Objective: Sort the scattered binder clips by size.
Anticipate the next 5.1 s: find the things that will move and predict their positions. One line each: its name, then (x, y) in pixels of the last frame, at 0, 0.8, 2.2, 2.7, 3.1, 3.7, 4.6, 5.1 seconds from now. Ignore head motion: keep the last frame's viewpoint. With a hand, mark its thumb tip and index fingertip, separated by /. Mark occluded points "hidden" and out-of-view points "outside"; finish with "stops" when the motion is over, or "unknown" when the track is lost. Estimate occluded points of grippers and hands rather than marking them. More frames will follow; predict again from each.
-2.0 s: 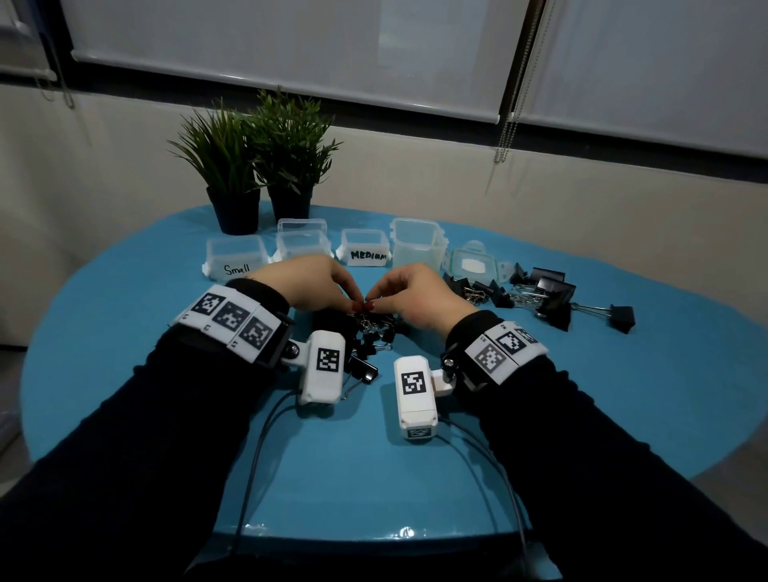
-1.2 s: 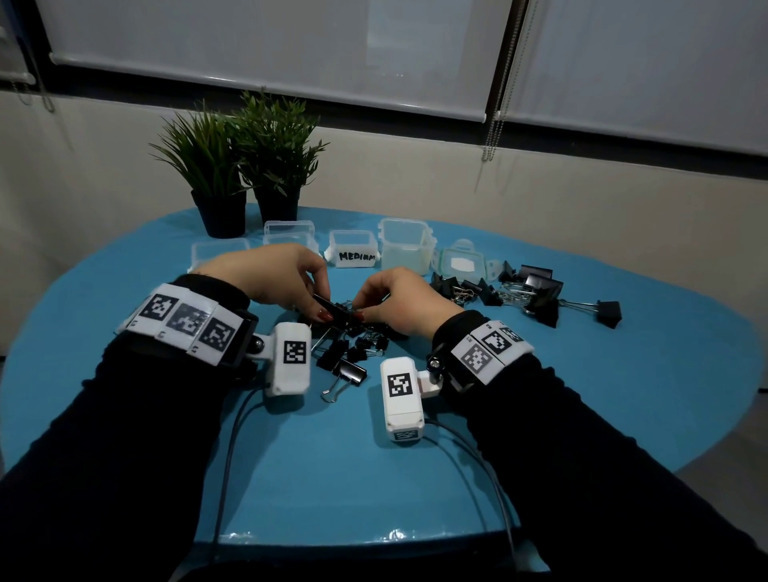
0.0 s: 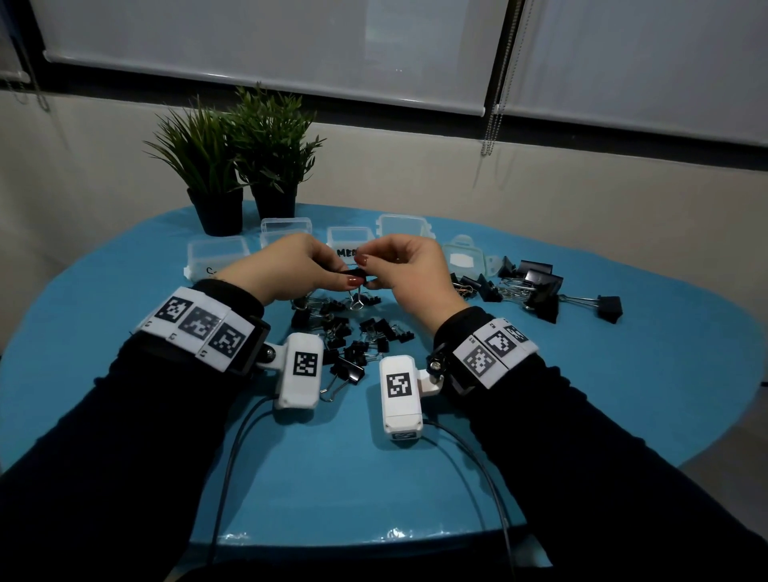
large black binder clip: (356, 274) (375, 257) hidden hidden hidden hidden hidden hidden
glossy black binder clip: (348, 371) (348, 371) (369, 355) (364, 342) (363, 337) (355, 336) hidden hidden
left hand: (362, 281)/(350, 286) (369, 259)/(381, 246) (370, 366)/(379, 343) (368, 348)/(360, 328) (367, 356)/(368, 332) (364, 325)/(352, 321) (380, 339)/(372, 293) (325, 243)/(321, 244)
right hand: (362, 261)/(361, 257) (445, 242)/(454, 244) (513, 250)/(523, 230) (371, 355)/(372, 336) (368, 344)/(372, 330) (363, 346)/(363, 331) (461, 276)/(471, 272) (361, 273)/(357, 271)

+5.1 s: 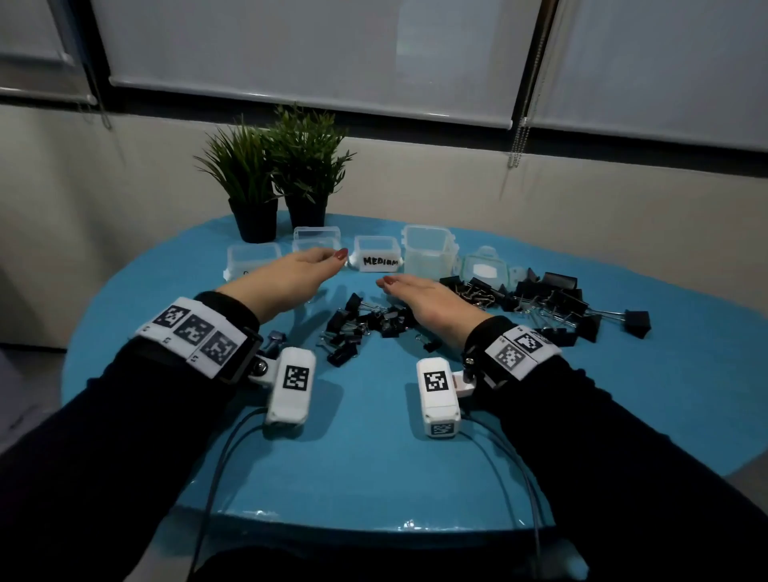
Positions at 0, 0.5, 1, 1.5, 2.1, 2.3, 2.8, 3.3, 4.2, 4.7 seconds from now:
medium black binder clip: (342, 354) (342, 354) (342, 354) (342, 354) (342, 366) (341, 365) (372, 280) (398, 287) (394, 279) (482, 257)
medium black binder clip: hidden (263, 363) (263, 363) (292, 348) (327, 327) (337, 307) (325, 248) (344, 258) (381, 276) hidden
left hand: (351, 252)/(346, 252) (287, 251)/(286, 281) (299, 367)/(312, 298) (279, 364)/(301, 293) (320, 342)/(326, 316) (326, 302)/(336, 294) (337, 228)/(334, 249) (362, 316)/(347, 300) (408, 296)/(412, 264) (359, 306)/(368, 286)
right hand: (384, 281)/(380, 279) (349, 265)/(348, 276) (347, 316)/(354, 292) (373, 342)/(374, 309) (351, 367)/(345, 347) (355, 367)/(352, 351) (383, 294)/(381, 287) (381, 270)/(386, 266) (390, 235)/(365, 260) (479, 271)/(459, 261)

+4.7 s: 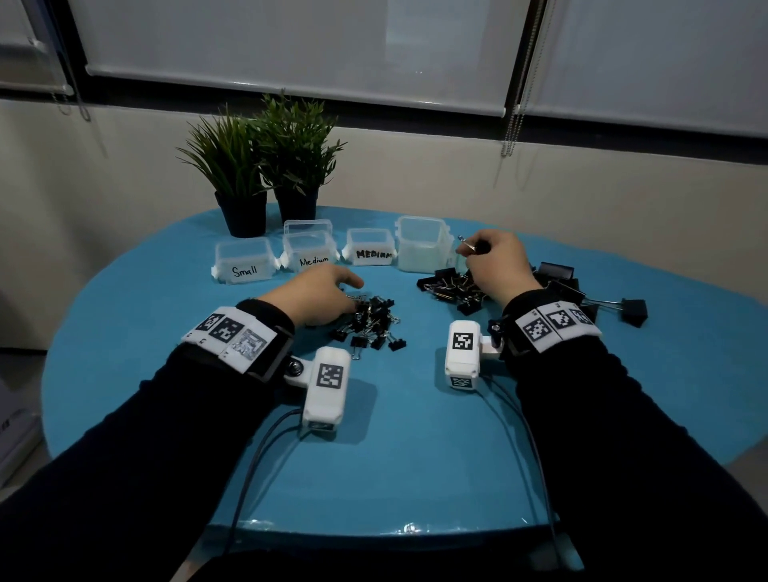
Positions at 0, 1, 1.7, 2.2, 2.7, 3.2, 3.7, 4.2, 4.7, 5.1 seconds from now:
medium black binder clip: hidden hidden (318, 318) (333, 276) (405, 268) (448, 265) (486, 262) stops
left hand: (355, 300)/(364, 279) (384, 275)/(380, 240) (338, 307)/(333, 299) (353, 291)/(336, 275) (404, 311)/(396, 267) (396, 345)/(410, 321) (327, 349)/(322, 288) (330, 336)/(329, 297) (283, 239)/(284, 231) (229, 271)/(243, 269)
right hand: (477, 262)/(456, 253) (380, 262)/(384, 257) (456, 256)/(468, 254) (389, 260)/(398, 259) (412, 253)/(418, 257) (446, 245)/(463, 236) (379, 339)/(388, 295) (345, 330)/(348, 305) (371, 284)/(381, 281) (368, 303)/(376, 297)

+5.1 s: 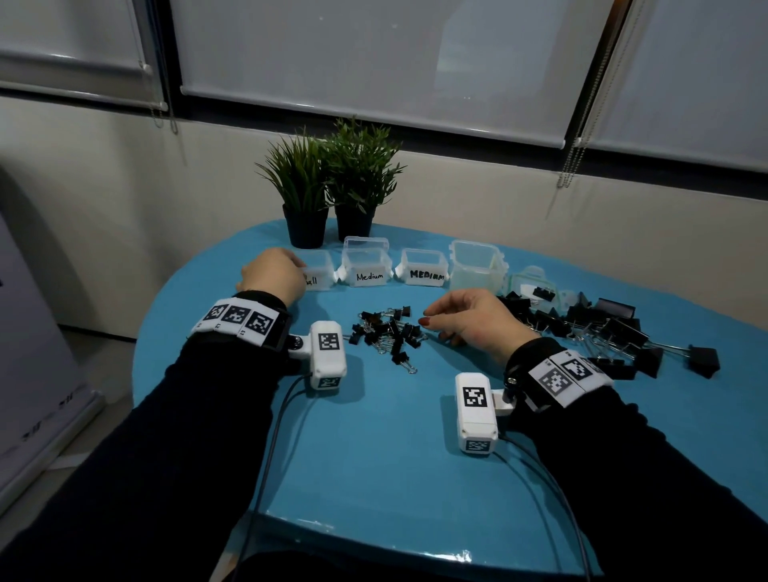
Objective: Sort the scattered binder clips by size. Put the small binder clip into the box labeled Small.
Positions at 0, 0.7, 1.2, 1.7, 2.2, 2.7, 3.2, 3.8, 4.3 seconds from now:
clear plastic box labeled Small: (312, 270) (417, 295) (439, 292) (425, 295) (419, 296) (444, 292) (434, 302) (421, 304) (441, 295)
small black binder clip: (400, 358) (400, 358) (400, 358) (400, 358) (400, 358) (400, 358) (411, 329) (426, 292) hidden
left hand: (292, 279)/(305, 278) (407, 299)/(409, 287) (388, 331)/(385, 318) (404, 265)/(402, 252) (402, 261)/(415, 252) (410, 350)/(419, 322) (411, 320)/(411, 319) (421, 278)/(425, 273) (390, 368)/(391, 312)
right hand: (422, 323)/(429, 317) (432, 265)/(421, 288) (447, 277)/(445, 289) (433, 278)/(430, 289) (434, 270)/(425, 289) (455, 275)/(452, 283) (441, 282)/(439, 291) (437, 271)/(426, 295) (459, 270)/(453, 289)

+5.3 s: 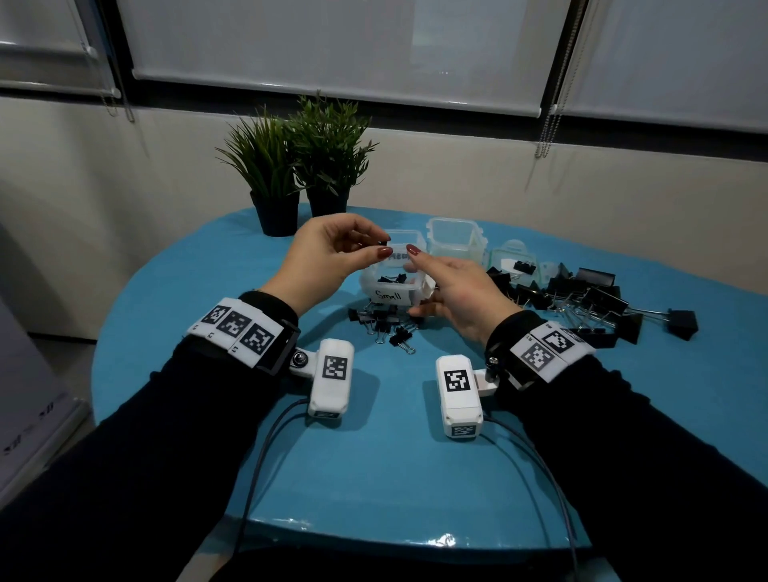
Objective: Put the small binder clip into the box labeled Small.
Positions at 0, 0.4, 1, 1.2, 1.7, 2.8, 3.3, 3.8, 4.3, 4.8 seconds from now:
clear plastic box labeled Small: (395, 284) (399, 280) (412, 276) (411, 276) (408, 281) (419, 271) (416, 274) (416, 274) (413, 278) (398, 288)
left hand: (385, 252)/(382, 241) (368, 249)/(381, 244) (377, 336)/(378, 304) (371, 332)/(367, 306) (373, 262)/(360, 257) (365, 334)/(398, 295) (374, 329)/(389, 300) (375, 329)/(375, 321) (371, 305)/(369, 294) (390, 254)/(394, 244)
right hand: (410, 249)/(403, 268) (417, 247)/(409, 271) (430, 244)/(424, 262) (429, 245)/(426, 262) (423, 250)/(419, 269) (439, 244)/(433, 267) (435, 246)/(431, 268) (435, 247)/(430, 267) (434, 250)/(432, 272) (414, 251)/(406, 268)

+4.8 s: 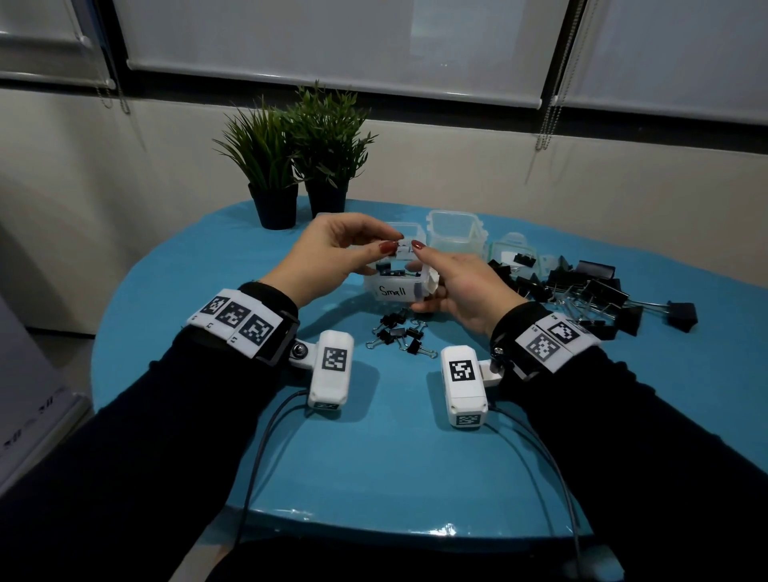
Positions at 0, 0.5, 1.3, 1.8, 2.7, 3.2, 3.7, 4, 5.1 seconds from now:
clear plastic box labeled Small: (398, 281) (385, 255) (372, 256) (381, 274) (367, 257) (374, 275) (381, 274) (371, 277) (380, 275)
small black binder clip: (414, 347) (414, 347) (430, 317) (420, 249) hidden hidden hidden hidden hidden
small black binder clip: hidden hidden (400, 311) (400, 311) (404, 316) (415, 317) (415, 317) hidden hidden
small black binder clip: hidden hidden (377, 341) (377, 341) (377, 341) (377, 341) (377, 341) (377, 341) (387, 329)
left hand: (391, 246)/(395, 236) (384, 278)/(369, 234) (378, 276)/(356, 236) (383, 293)/(371, 249) (375, 275)/(351, 237) (381, 292)/(367, 249) (385, 287)/(371, 252) (384, 284)/(375, 241) (389, 337)/(386, 317)
right hand: (414, 243)/(406, 260) (422, 242)/(414, 260) (422, 321)/(424, 309) (423, 255)/(424, 239) (401, 331)/(393, 320) (429, 260)/(428, 255) (413, 251)/(407, 240) (402, 332)/(405, 296) (401, 332)/(404, 318)

